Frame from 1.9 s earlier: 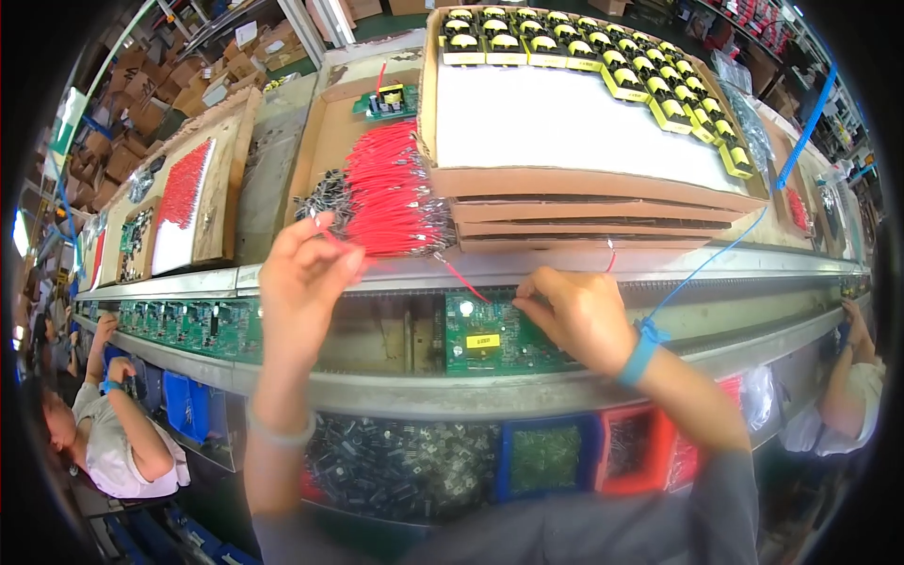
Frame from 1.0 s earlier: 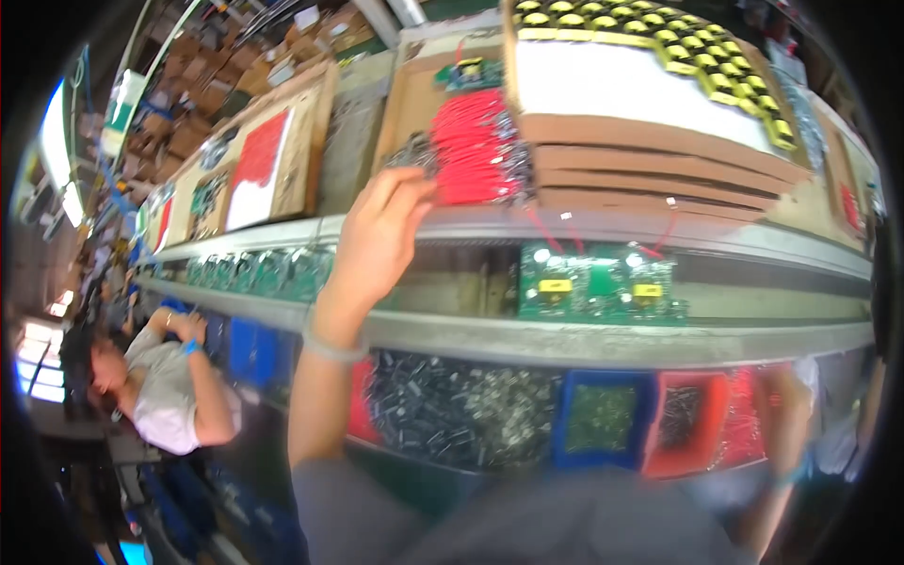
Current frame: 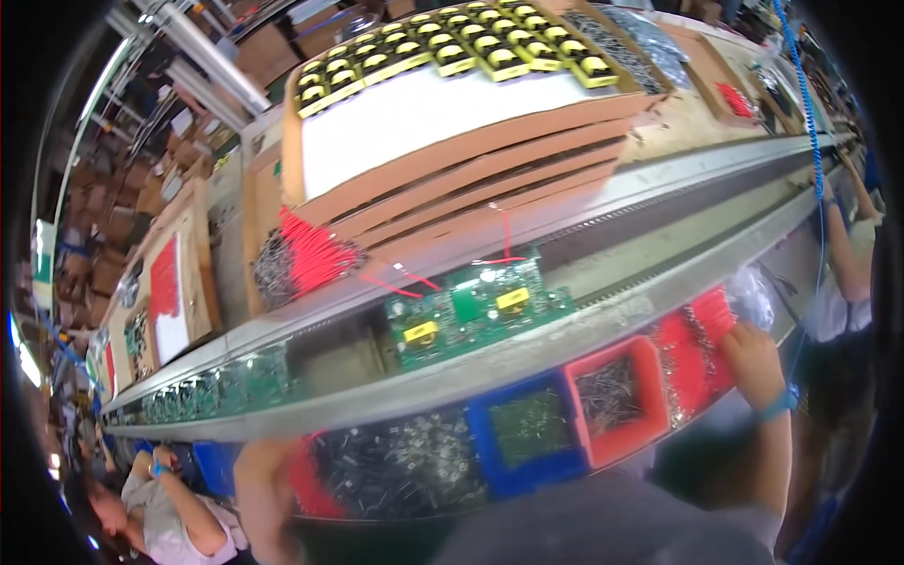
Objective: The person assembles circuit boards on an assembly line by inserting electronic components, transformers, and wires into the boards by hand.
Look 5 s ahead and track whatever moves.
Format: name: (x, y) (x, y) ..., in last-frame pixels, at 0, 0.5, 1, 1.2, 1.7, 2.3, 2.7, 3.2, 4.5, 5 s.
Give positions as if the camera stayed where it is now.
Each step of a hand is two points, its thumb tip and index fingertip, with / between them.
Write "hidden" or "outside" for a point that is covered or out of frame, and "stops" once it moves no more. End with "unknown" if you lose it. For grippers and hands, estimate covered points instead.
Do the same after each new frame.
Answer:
green circuit board: (473, 311) (473, 311) (473, 311) (473, 311) (473, 311) (473, 311) (584, 261) (734, 198) (750, 199) (750, 199)
green circuit board: (254, 384) (254, 384) (254, 384) (254, 384) (254, 384) (254, 384) (254, 384) (254, 384) (335, 350) (443, 316)
red wire with metal terminal: hidden (383, 344) (390, 345) (396, 345) (384, 346) (422, 322) hidden hidden hidden hidden
red wire with metal terminal: hidden hidden (644, 324) (530, 298) (501, 291) hidden hidden hidden hidden hidden
left hand: (295, 459)/(298, 440) (360, 359)/(371, 338) (360, 373)/(377, 343) (376, 360)/(384, 338) (376, 357)/(357, 325) (414, 360)/(431, 324) (470, 420)/(478, 404) (403, 551)/(400, 563) (276, 372)/(275, 375) (374, 339)/(364, 349)
right hand: (729, 353)/(730, 350) (744, 331)/(744, 327) (615, 320)/(596, 296) (533, 311)/(528, 292) (497, 297)/(497, 285) (507, 401)/(482, 370) (548, 347)/(545, 319) (718, 234)/(721, 228) (542, 449)/(536, 440) (538, 451)/(535, 442)

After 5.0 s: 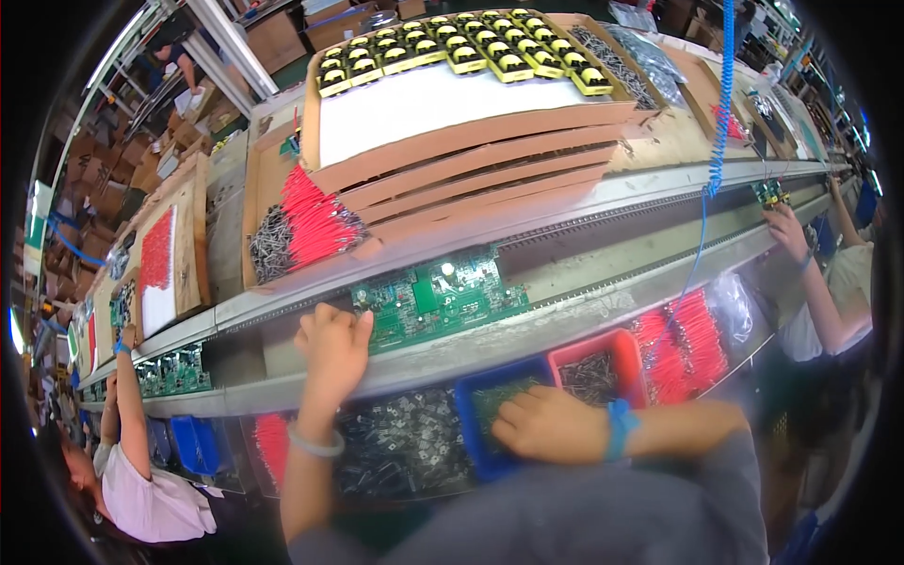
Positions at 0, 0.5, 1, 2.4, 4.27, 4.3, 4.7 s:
left hand: (366, 319)/(354, 328) (383, 318)/(362, 328) (381, 317)/(366, 325) (394, 427)/(395, 413) (468, 322)/(468, 315) stops
right hand: (520, 437)/(517, 429) (522, 441)/(518, 432) (593, 393)/(589, 381) (473, 384)/(466, 369) (495, 380)/(491, 369) (486, 406)/(482, 396) (424, 461)/(422, 443)

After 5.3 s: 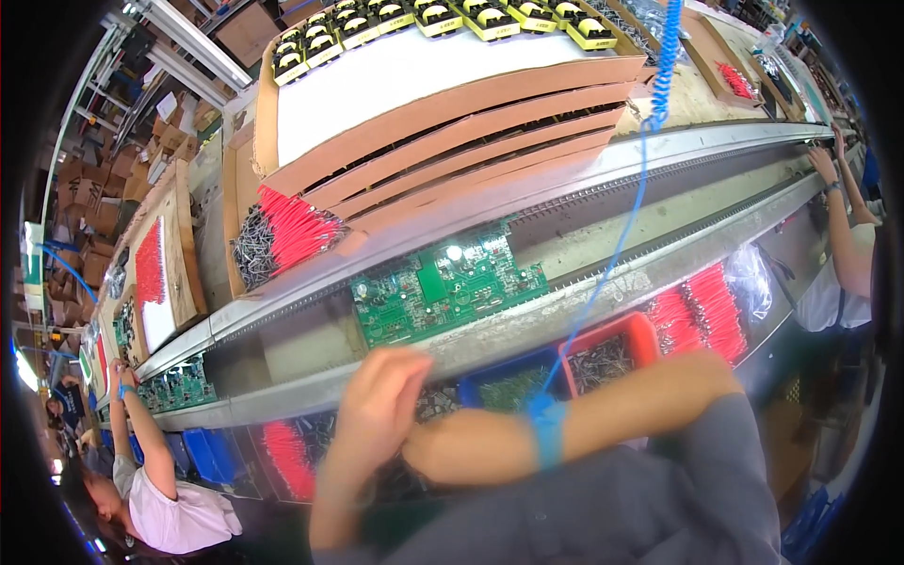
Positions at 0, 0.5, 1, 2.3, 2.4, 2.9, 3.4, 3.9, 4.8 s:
small black capacitor: hidden hidden hidden hidden hidden (480, 354) (470, 282) (459, 290) (454, 294)
left hand: (425, 378)/(428, 364) (437, 439)/(432, 431) (412, 423)/(416, 418) (379, 349)/(375, 342) (381, 347)/(377, 340) (384, 345)/(381, 337) (352, 432)/(359, 409) (353, 437)/(354, 422) (355, 442)/(365, 421)
right hand: (435, 467)/(430, 452) (431, 343)/(417, 335) (418, 324)/(417, 323) (394, 453)/(379, 442) (415, 458)/(404, 447) (500, 361)/(484, 347) (481, 283)/(472, 272) (472, 290)/(468, 283) (469, 293)/(468, 285)

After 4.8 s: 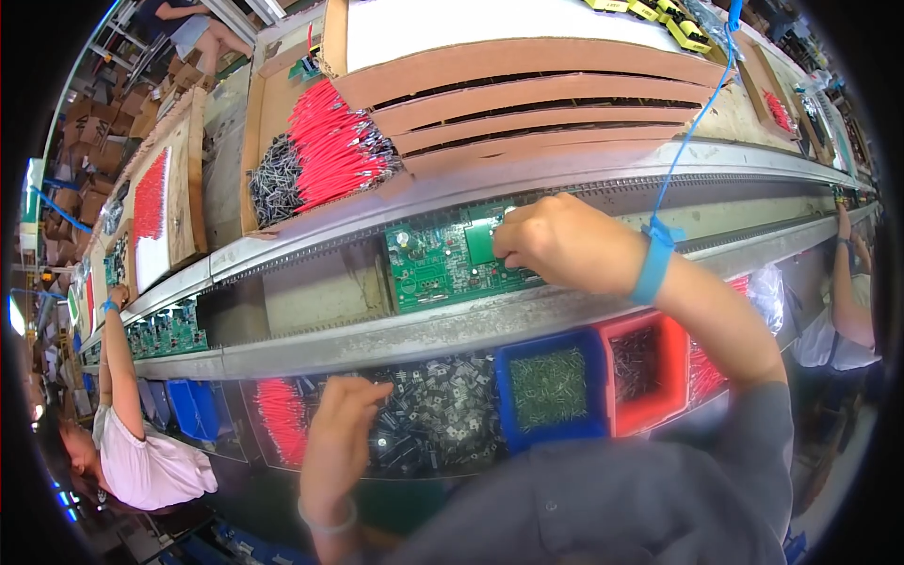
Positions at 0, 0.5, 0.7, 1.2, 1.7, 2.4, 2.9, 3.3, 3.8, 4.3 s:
yellow and black transformer: outside outside outside outside outside outside outside outside (339, 135) (419, 264)
yellow and black transformer: (691, 35) (691, 35) (691, 35) (691, 35) (691, 35) (691, 35) (691, 35) (674, 22) (671, 32) (695, 158)
small black capacitor: (501, 260) (501, 241) (501, 238) (498, 234) (495, 236) (497, 228) hidden hidden hidden hidden
small black capacitor: hidden (366, 305) (377, 299) (387, 293) (394, 290) (406, 280) hidden hidden hidden hidden
left hand: (369, 409)/(385, 387) (376, 317)/(382, 283) (375, 304)/(379, 281) (384, 302)/(381, 287) (387, 299)/(386, 284) (399, 297)/(403, 280) (381, 233)/(380, 220) (371, 15)/outside (337, 153)/(332, 100) (411, 285)/(409, 247)
right hand: (518, 262)/(518, 253) (515, 270)/(523, 258) (516, 271)/(523, 259) (520, 270)/(520, 260) (515, 274)/(512, 264) (515, 267)/(514, 257) (530, 280)/(534, 248) (646, 46)/(678, 9) (689, 37)/(683, 35) (707, 150)/(675, 120)

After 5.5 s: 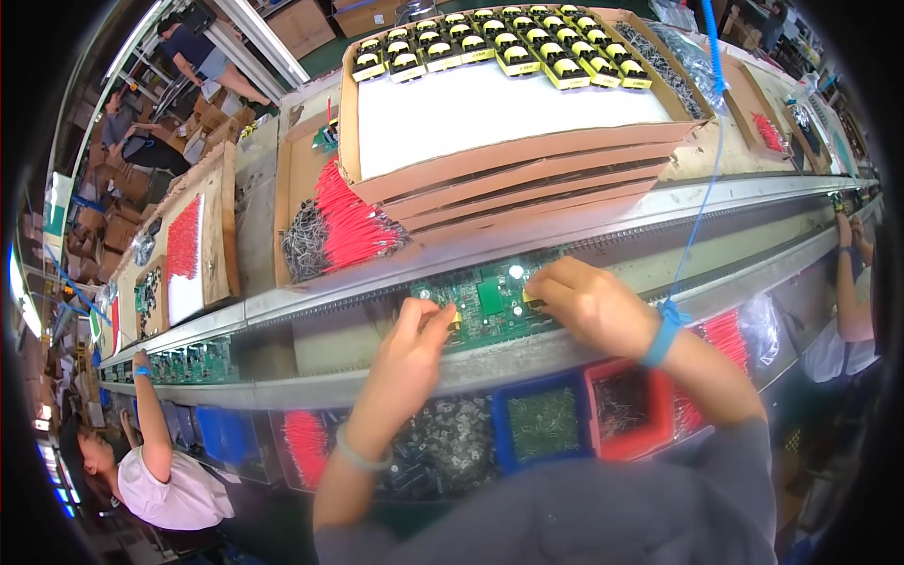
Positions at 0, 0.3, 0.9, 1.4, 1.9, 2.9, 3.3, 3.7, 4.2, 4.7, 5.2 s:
red wire with metal terminal: hidden hidden hidden hidden hidden (501, 260) (506, 257) (509, 246) stops
red wire with metal terminal: hidden hidden hidden hidden hidden hidden hidden hidden (387, 294) (405, 294) (408, 299)
red wire with metal terminal: hidden hidden hidden hidden hidden hidden (709, 338) (660, 297) (573, 250) stops
left hand: (439, 341)/(451, 309) (400, 309)/(405, 291) (341, 221)/(345, 211) (322, 224)/(323, 211) (310, 223)/(311, 210) (501, 265)/(500, 258) (506, 265)/(506, 258) (503, 264)/(491, 254) (392, 307)/(398, 299) (401, 294)/(398, 281) (411, 300)/(404, 292)
right hand: (560, 305)/(537, 291) (560, 309)/(535, 294) (585, 322)/(566, 295) (705, 346)/(709, 334) (688, 367)/(685, 354) (706, 363)/(705, 350) (707, 351)/(710, 342) (650, 303)/(652, 297) (564, 260)/(575, 254) stops

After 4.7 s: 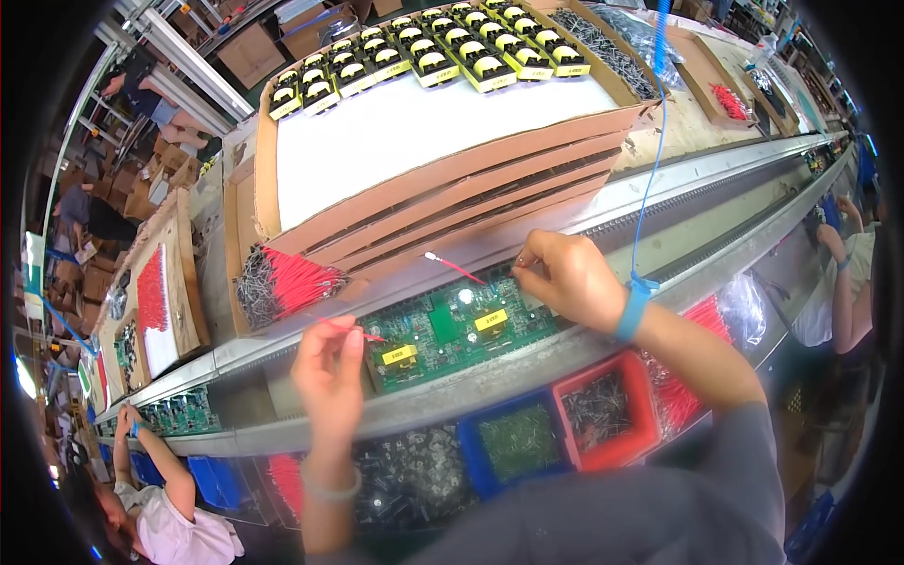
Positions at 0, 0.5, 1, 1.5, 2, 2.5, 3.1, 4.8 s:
red wire with metal terminal: (356, 333) (360, 337) (363, 335) (364, 322) (375, 315) (362, 313) stops
red wire with metal terminal: (527, 264) (529, 263) (523, 261) (486, 276) (474, 274) stops
red wire with metal terminal: hidden hidden hidden hidden hidden (434, 294) (431, 304) (392, 310)
left hand: (352, 333)/(348, 320) (364, 337)/(357, 329) (372, 335)/(364, 327) (379, 322)/(371, 320) (387, 318)/(377, 315) (300, 417)/(291, 401) (290, 482)/(287, 473) (352, 385)/(361, 361)
right hand: (518, 271)/(528, 262) (521, 272)/(531, 262) (516, 269)/(528, 261) (508, 282)/(526, 270) (499, 304)/(507, 297) (433, 307)/(435, 297) (424, 309)/(433, 298) (565, 344)/(559, 305)

